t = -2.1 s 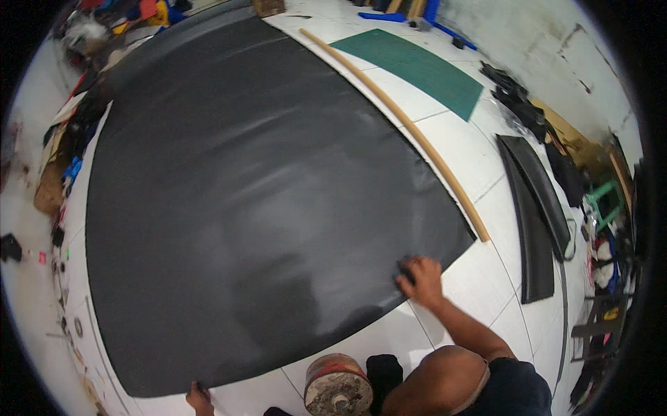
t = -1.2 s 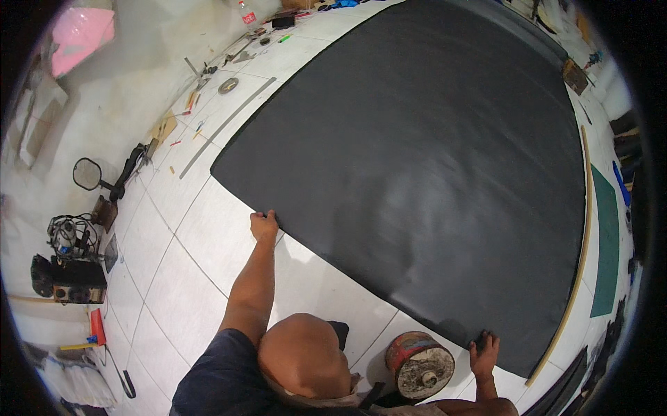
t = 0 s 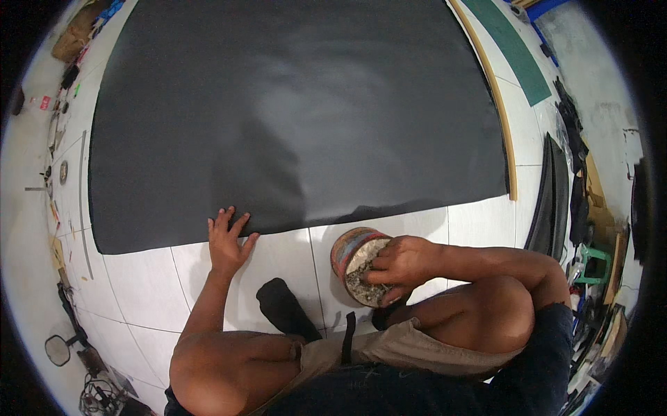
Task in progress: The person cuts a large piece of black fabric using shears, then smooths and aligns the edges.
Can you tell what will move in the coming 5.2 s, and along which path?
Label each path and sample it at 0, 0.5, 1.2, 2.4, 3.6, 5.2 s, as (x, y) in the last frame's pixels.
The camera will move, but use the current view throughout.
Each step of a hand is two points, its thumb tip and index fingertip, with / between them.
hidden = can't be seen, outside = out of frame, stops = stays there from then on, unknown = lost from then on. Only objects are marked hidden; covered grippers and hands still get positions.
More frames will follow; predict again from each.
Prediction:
rusty round tin can: (364, 267) (377, 237) (360, 185) (367, 167) stops
left hand: (254, 236)/(244, 216) (246, 236)/(239, 207) (244, 250)/(235, 218) (580, 183)/(542, 177) (534, 9)/(527, 13) outside
right hand: (384, 297)/(378, 276) (378, 250)/(394, 239) (359, 201)/(369, 192) (579, 284)/(576, 290) (597, 66)/(597, 69) outside

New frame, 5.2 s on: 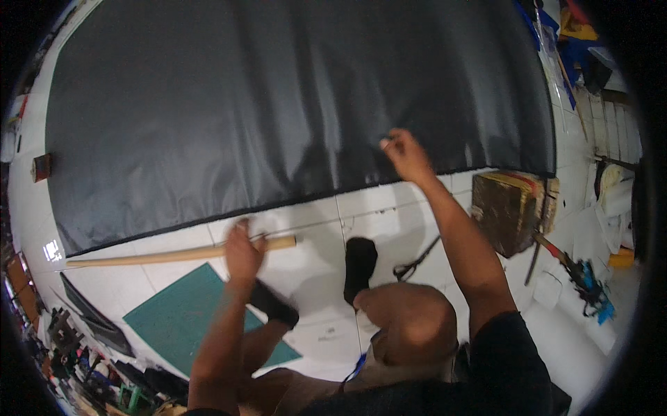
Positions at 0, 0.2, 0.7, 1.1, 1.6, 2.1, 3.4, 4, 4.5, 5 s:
large black fabric sheet: (281, 94) (294, 108) (259, 89) (198, 82) (198, 82) (198, 82) (198, 82) (198, 82) (295, 90) (291, 59)
long cardboard tube: (177, 256) (177, 256) (177, 256) (177, 256) (184, 208) (197, 141) (155, 147) (179, 239) (179, 262) (179, 262)
left hand: (272, 254)/(259, 242) (246, 198)/(224, 181) (251, 195)/(226, 181) (192, 218)/(178, 224) (195, 210)/(193, 216) (216, 194)/(191, 195) (216, 199)/(198, 195) (205, 226)/(201, 236) (272, 206)/(255, 184) (295, 198)/(289, 176)
right hand: (390, 152)/(401, 141) (383, 126)/(405, 108) (368, 147)/(376, 124) (325, 206)/(322, 189) (290, 221)/(281, 192) (314, 170)/(308, 151) (286, 177)/(275, 154) (274, 226)/(264, 206) (375, 141)/(394, 121) (377, 143)/(395, 122)

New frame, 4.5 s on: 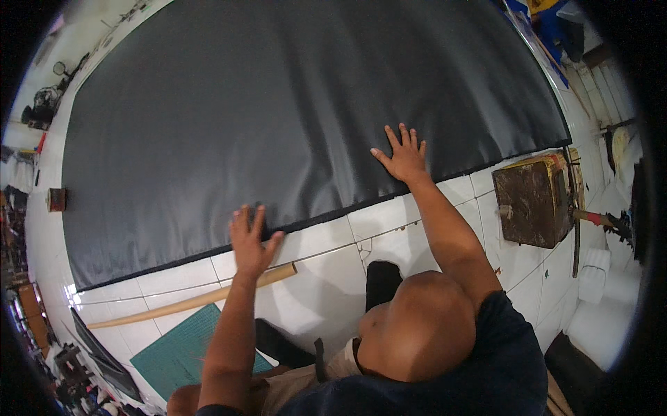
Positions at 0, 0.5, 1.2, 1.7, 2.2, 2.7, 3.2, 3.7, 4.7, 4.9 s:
large black fabric sheet: (281, 109) (273, 80) (236, 83) (251, 84) (283, 111) (281, 107) (281, 105) (279, 103) (276, 92) (276, 92)
black-handled shears: hidden hidden (464, 251) (466, 255) (371, 252) (355, 248) (352, 245) (350, 239) (342, 208) (337, 201)
left hand: (272, 235)/(252, 212) (297, 224)/(287, 200) (331, 220)/(334, 209) (332, 218)/(331, 219) (332, 214)/(334, 213) (334, 218)/(333, 210) (334, 217)/(334, 212) (332, 219)/(333, 211) (328, 234)/(334, 210) (324, 241)/(326, 213)
right hand: (373, 149)/(388, 125) (375, 151)/(390, 126) (411, 260)/(417, 254) (407, 310)/(413, 299) (380, 326)/(392, 319) (353, 267)/(358, 277) (346, 264)/(356, 274) (347, 264)/(358, 275) (336, 227)/(349, 239) (331, 217)/(343, 233)

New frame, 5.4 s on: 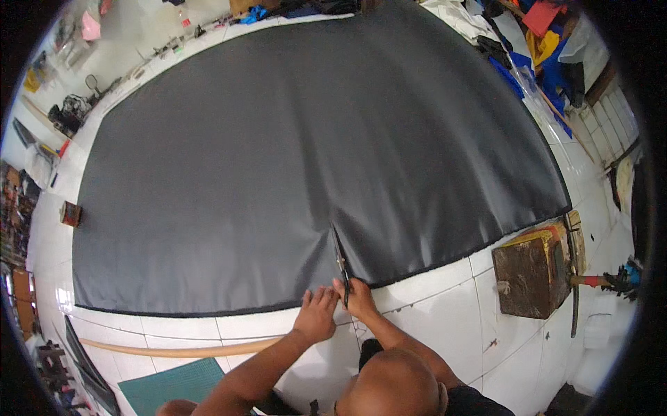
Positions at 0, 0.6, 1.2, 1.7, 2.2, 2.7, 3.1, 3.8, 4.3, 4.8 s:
black-handled shears: (341, 262) (338, 234) (328, 191) (322, 158) (314, 136) (313, 122) (310, 122) (313, 125) (307, 102) (299, 74)
left hand: (333, 319)/(337, 292) (337, 325)/(339, 294) (339, 330)/(339, 300) (340, 331)/(340, 301) (342, 333)/(339, 302) (344, 306)/(335, 286) (321, 172)/(300, 152) (329, 192)/(306, 175) (330, 198)/(307, 177) (330, 199)/(309, 183)
right hand: (337, 280)/(348, 293) (333, 244)/(340, 266) (321, 202)/(331, 222) (315, 164)/(323, 185) (307, 140)/(315, 157) (305, 125)/(312, 140) (305, 128)/(311, 143) (309, 132)/(315, 148) (302, 108)/(310, 122) (293, 77)/(299, 90)

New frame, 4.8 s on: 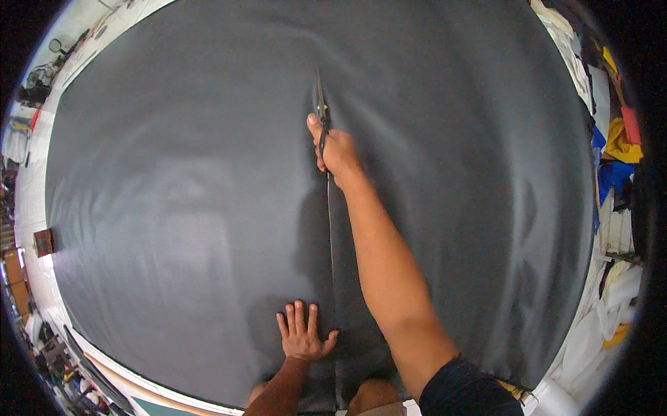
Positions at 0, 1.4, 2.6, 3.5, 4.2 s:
black-handled shears: (322, 109) (311, 36) outside (416, 129) (431, 247)
left hand: (334, 332)/(312, 307) (287, 126)/(265, 102) unknown
right hand: (308, 119)/(317, 147) (306, 79)/(314, 104) outside/(309, 4) (400, 170)/(411, 167) (390, 257)/(413, 253)

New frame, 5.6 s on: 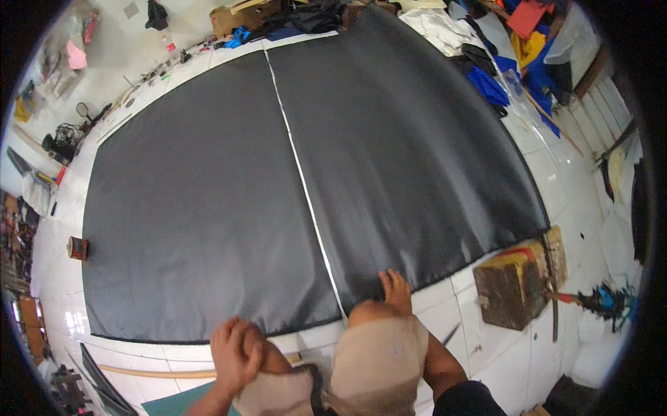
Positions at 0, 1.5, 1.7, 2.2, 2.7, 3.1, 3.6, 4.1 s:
black fabric piece: (406, 161) (376, 15) (355, 7) (332, 5) (238, 12) (130, 73) (73, 133) (48, 151)
left hand: (261, 346)/(248, 325) (437, 122)/(419, 107) (368, 34)/(354, 58) (117, 414)/outside (35, 305)/(42, 311) (31, 285)/(36, 290) (18, 249)/(20, 248) (34, 243)/(36, 242)
right hand: (378, 299)/(385, 279) (406, 53)/(411, 70) (371, 65)/(388, 74) (422, 49)/(436, 60) (167, 100)/(186, 94) (75, 165)/(82, 165) (45, 203)/(49, 205) (37, 222)/(39, 223)

